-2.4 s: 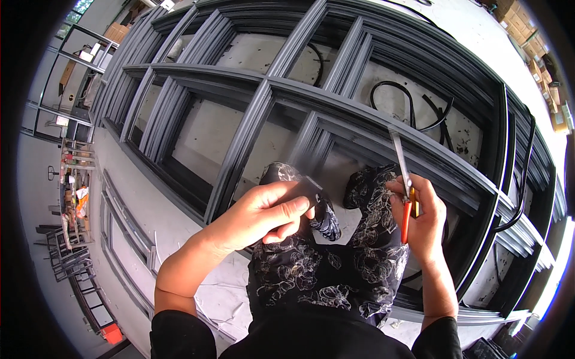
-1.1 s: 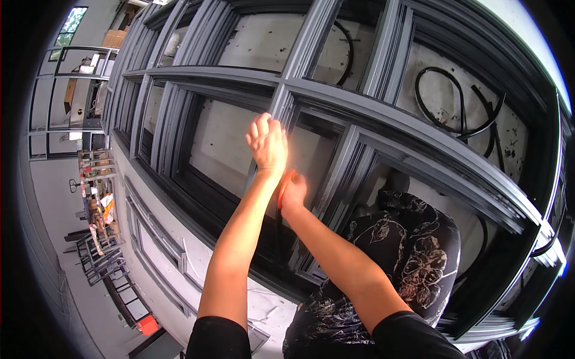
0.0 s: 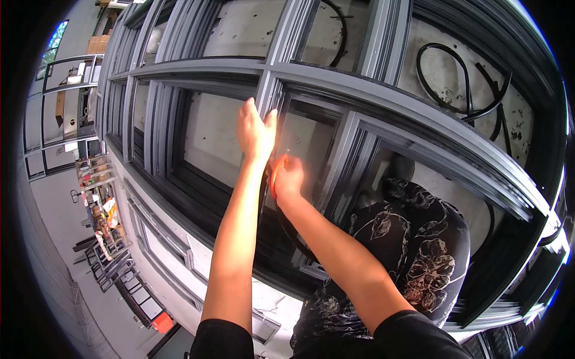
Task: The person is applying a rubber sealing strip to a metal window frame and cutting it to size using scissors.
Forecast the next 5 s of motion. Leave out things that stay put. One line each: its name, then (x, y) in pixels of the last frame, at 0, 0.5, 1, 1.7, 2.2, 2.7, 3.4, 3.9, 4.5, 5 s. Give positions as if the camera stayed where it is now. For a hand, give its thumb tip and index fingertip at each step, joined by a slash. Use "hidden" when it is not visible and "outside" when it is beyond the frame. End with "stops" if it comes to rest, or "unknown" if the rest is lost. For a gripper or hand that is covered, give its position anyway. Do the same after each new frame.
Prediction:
orange-handled scissors: (279, 168) (289, 149) (288, 147) (280, 206) (279, 209) hidden hidden (276, 216) (268, 221) (261, 226)
black rubber sealing strip: (268, 184) (273, 195) (270, 194) (272, 193) (273, 192) hidden hidden (271, 200) (269, 185) (268, 170)
left hand: (274, 112)/(251, 99) (274, 116)/(261, 108) (277, 105)/(253, 105) (280, 96)/(259, 105) (274, 108)/(253, 108) (278, 109)/(253, 105) (275, 115)/(250, 115) (271, 128)/(252, 126) (274, 120)/(252, 124) (307, 93)/(307, 86)
right hand: (272, 155)/(280, 161) (275, 146)/(285, 152) (278, 147)/(284, 150) (268, 202)/(271, 206) (265, 209)/(274, 211) (263, 205)/(263, 208) (263, 216)/(270, 219) (267, 220)/(275, 220) (272, 214)/(261, 218) (275, 218)/(265, 219)

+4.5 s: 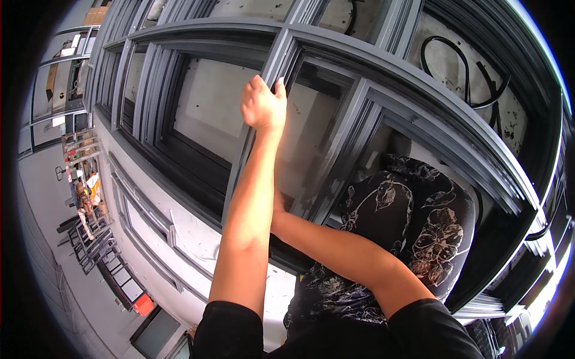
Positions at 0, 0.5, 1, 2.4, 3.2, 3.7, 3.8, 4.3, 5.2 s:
orange-handled scissors: (265, 189) (257, 193) (263, 187) (281, 194) (280, 237) (277, 237) (274, 237) (270, 236) (286, 248)
black rubber sealing strip: (271, 149) (271, 133) (269, 131) (281, 132) (265, 154) (267, 153) (267, 154) (266, 155) (259, 165)
left hand: (283, 82)/(260, 84) (320, 61)/(320, 55) (309, 53)/(306, 55) (261, 231)/(259, 226) (239, 216)/(236, 214) (240, 214)/(236, 211) (240, 214)/(236, 211) (240, 215)/(237, 212) (257, 219)/(257, 221)
right hand: (269, 182)/(255, 186) (272, 185)/(261, 186) (262, 182)/(260, 191) (269, 201)/(277, 194) (269, 240)/(277, 236) (261, 246)/(281, 240) (260, 247)/(282, 241) (257, 244)/(273, 240) (275, 262)/(295, 253)

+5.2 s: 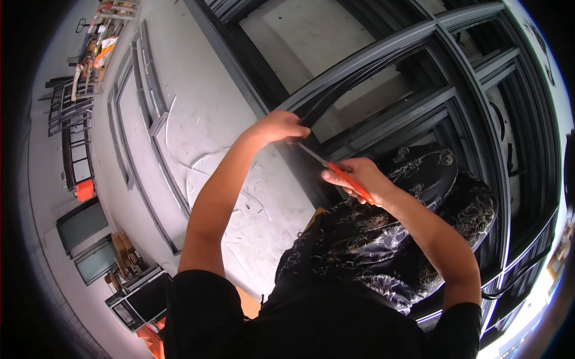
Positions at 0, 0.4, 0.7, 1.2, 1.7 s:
orange-handled scissors: (334, 169) (351, 181) (376, 195) (403, 199) (400, 196)
black rubber sealing strip: (346, 84) (349, 87) (358, 89) (370, 93) (373, 99)
left hand: (309, 129)/(301, 134) (320, 141)/(317, 143) (334, 144)/(333, 149) (355, 149)/(357, 154) (361, 156)/(364, 160)
right hand: (323, 175)/(332, 181) (342, 194)/(348, 190) (368, 211)/(371, 206) (399, 215)/(394, 213) (397, 211)/(391, 208)

